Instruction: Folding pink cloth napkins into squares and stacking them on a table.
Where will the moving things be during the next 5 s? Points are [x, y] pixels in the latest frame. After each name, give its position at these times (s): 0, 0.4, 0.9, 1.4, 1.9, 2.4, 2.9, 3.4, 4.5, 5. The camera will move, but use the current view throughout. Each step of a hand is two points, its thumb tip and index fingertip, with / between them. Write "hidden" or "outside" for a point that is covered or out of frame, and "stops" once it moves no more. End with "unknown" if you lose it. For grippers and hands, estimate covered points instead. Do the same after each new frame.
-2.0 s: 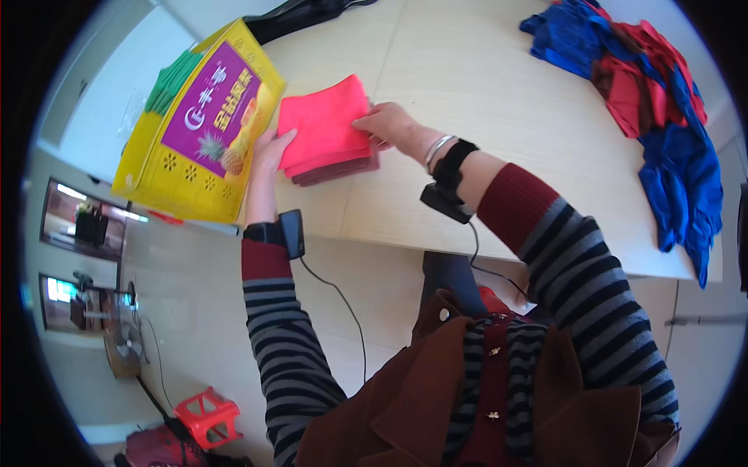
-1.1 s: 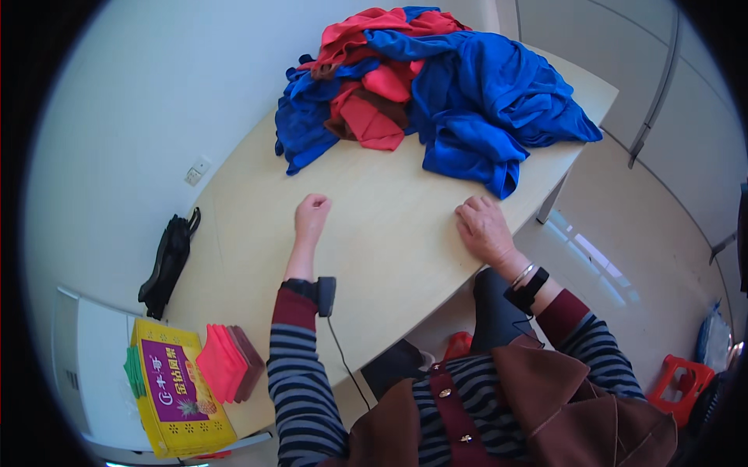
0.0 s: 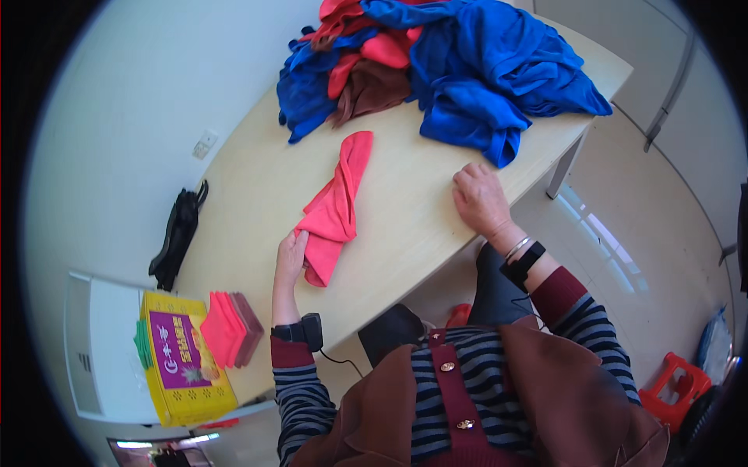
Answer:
pink cloth napkin: [333, 210] [313, 271] [309, 296] [307, 296] [269, 283] [303, 207] [319, 239] [308, 257] [312, 278] [318, 280]
left hand: [301, 230]/[308, 231] [314, 315]/[310, 299] [314, 315]/[312, 308] [320, 315]/[316, 309] [249, 277]/[245, 277] [221, 167]/[216, 165] [254, 240]/[253, 233] [351, 276]/[341, 271] [374, 263]/[370, 259] [387, 274]/[384, 270]
right hand: [461, 189]/[460, 184] [459, 187]/[457, 181] [353, 258]/[329, 253] [366, 310]/[353, 309] [299, 180]/[295, 175] [329, 35]/[321, 47] [299, 318]/[297, 316] [391, 225]/[391, 219] [390, 258]/[384, 256] [392, 260]/[384, 256]

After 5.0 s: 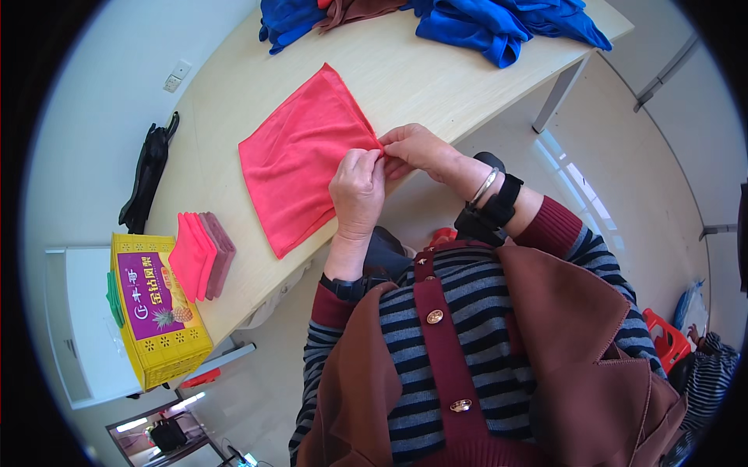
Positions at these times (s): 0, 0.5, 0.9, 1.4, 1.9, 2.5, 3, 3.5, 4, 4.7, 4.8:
pink cloth napkin: [304, 158] [307, 159] [311, 164] [320, 180] [319, 183] [327, 180] [324, 184] [304, 175] [266, 155] [241, 122] [241, 128]
left hand: [380, 161]/[378, 155] [376, 170]/[374, 162] [380, 199]/[377, 192] [367, 253]/[364, 249] [367, 258]/[363, 254] [366, 258]/[365, 255] [362, 262]/[359, 258] [278, 264]/[276, 257] [133, 222]/[136, 212] [127, 220]/[130, 214] [127, 221]/[131, 214]
right hand: [385, 150]/[374, 148] [383, 148]/[376, 150] [379, 137]/[380, 135] [373, 96]/[377, 101] [362, 89]/[355, 92] [393, 91]/[394, 89] [384, 102]/[386, 103] [355, 70]/[352, 72] outside outside outside

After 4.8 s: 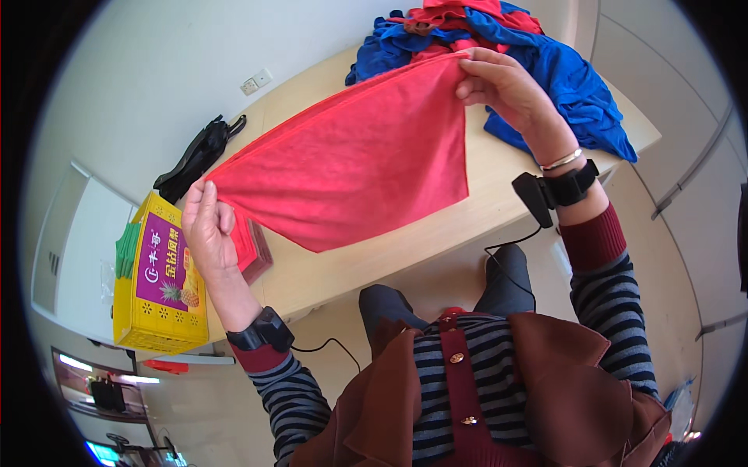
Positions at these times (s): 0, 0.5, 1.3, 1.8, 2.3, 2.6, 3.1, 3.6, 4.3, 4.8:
pink cloth napkin: [356, 161] [352, 119] [395, 208] [395, 216] [396, 219] [393, 218] [396, 222] [358, 125] [384, 198] [392, 220]
left hand: [207, 184]/[213, 181] [239, 135]/[248, 136] [325, 280]/[326, 276] [368, 209]/[358, 187] [363, 200]/[349, 180] [346, 191]/[333, 176] [321, 190]/[317, 185] [263, 117]/[263, 113] [329, 272]/[328, 267] [333, 243]/[332, 242]
right hand: [461, 58]/[452, 59] [440, 42]/[433, 43] [489, 219]/[483, 218] [410, 198]/[411, 170] [396, 182]/[400, 158] [398, 171]/[398, 151] [422, 142]/[420, 139] [409, 57]/[403, 55] [467, 215]/[469, 213] [440, 216]/[434, 206]

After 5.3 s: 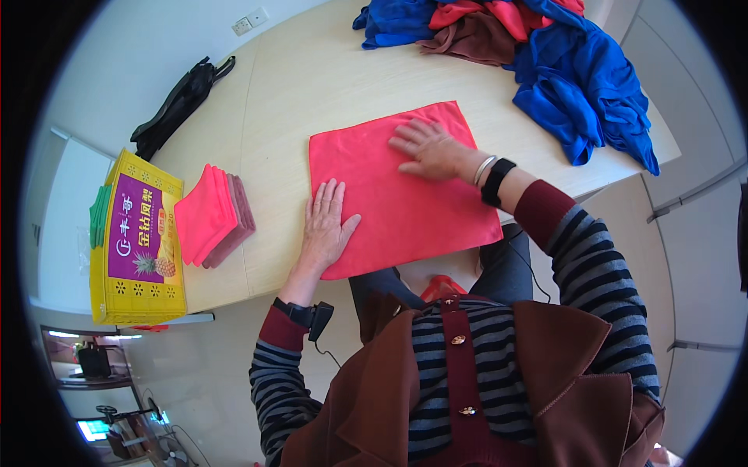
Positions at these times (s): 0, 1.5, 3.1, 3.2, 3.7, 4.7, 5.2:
pink cloth napkin: [397, 193] hidden [397, 192] [398, 191] [410, 232] [402, 187] [413, 182]

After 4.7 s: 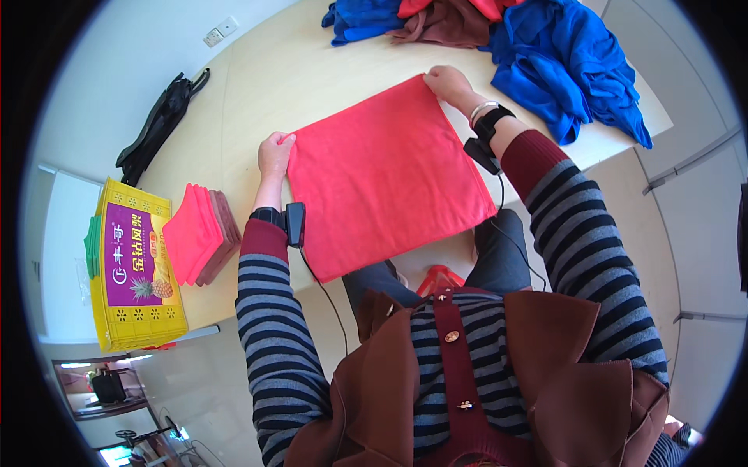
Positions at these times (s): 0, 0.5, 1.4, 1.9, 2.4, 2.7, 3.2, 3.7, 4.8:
left hand: [291, 136]/[288, 138] [315, 256]/[304, 232] [300, 256]/[301, 250] [303, 265]/[304, 260] [312, 271]/[310, 267] [309, 271]/[307, 269] [339, 273]/[330, 260] [315, 275]/[314, 266] [344, 229]/[320, 200]
right hand: [426, 78]/[427, 79] [479, 188]/[471, 178] [476, 207]/[470, 197] [483, 197]/[476, 192] [486, 183]/[478, 177] [491, 196]/[484, 191] [486, 199]/[481, 188] [488, 204]/[487, 198] [420, 186]/[426, 145]

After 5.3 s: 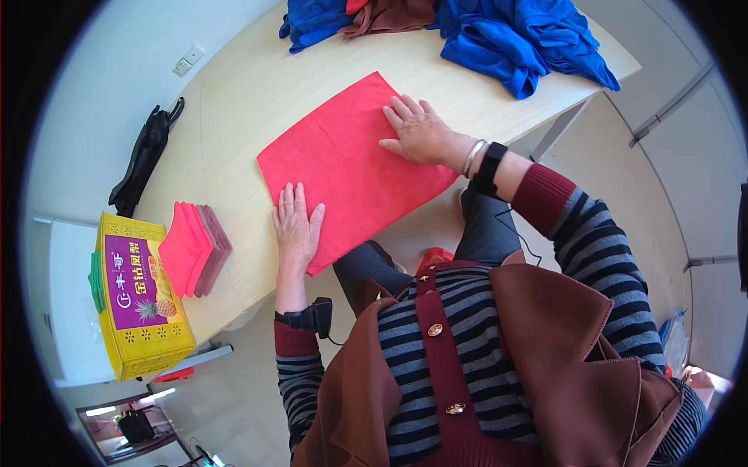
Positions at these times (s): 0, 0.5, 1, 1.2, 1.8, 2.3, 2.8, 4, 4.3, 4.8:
right hand: [381, 147]/[386, 112] [369, 146]/[371, 110] [367, 128]/[374, 96] [365, 118]/[370, 87] [448, 181]/[420, 140] [454, 179]/[428, 156] [433, 177]/[409, 164] [399, 120]/[410, 122] [398, 127]/[404, 130] [417, 128]/[418, 137]

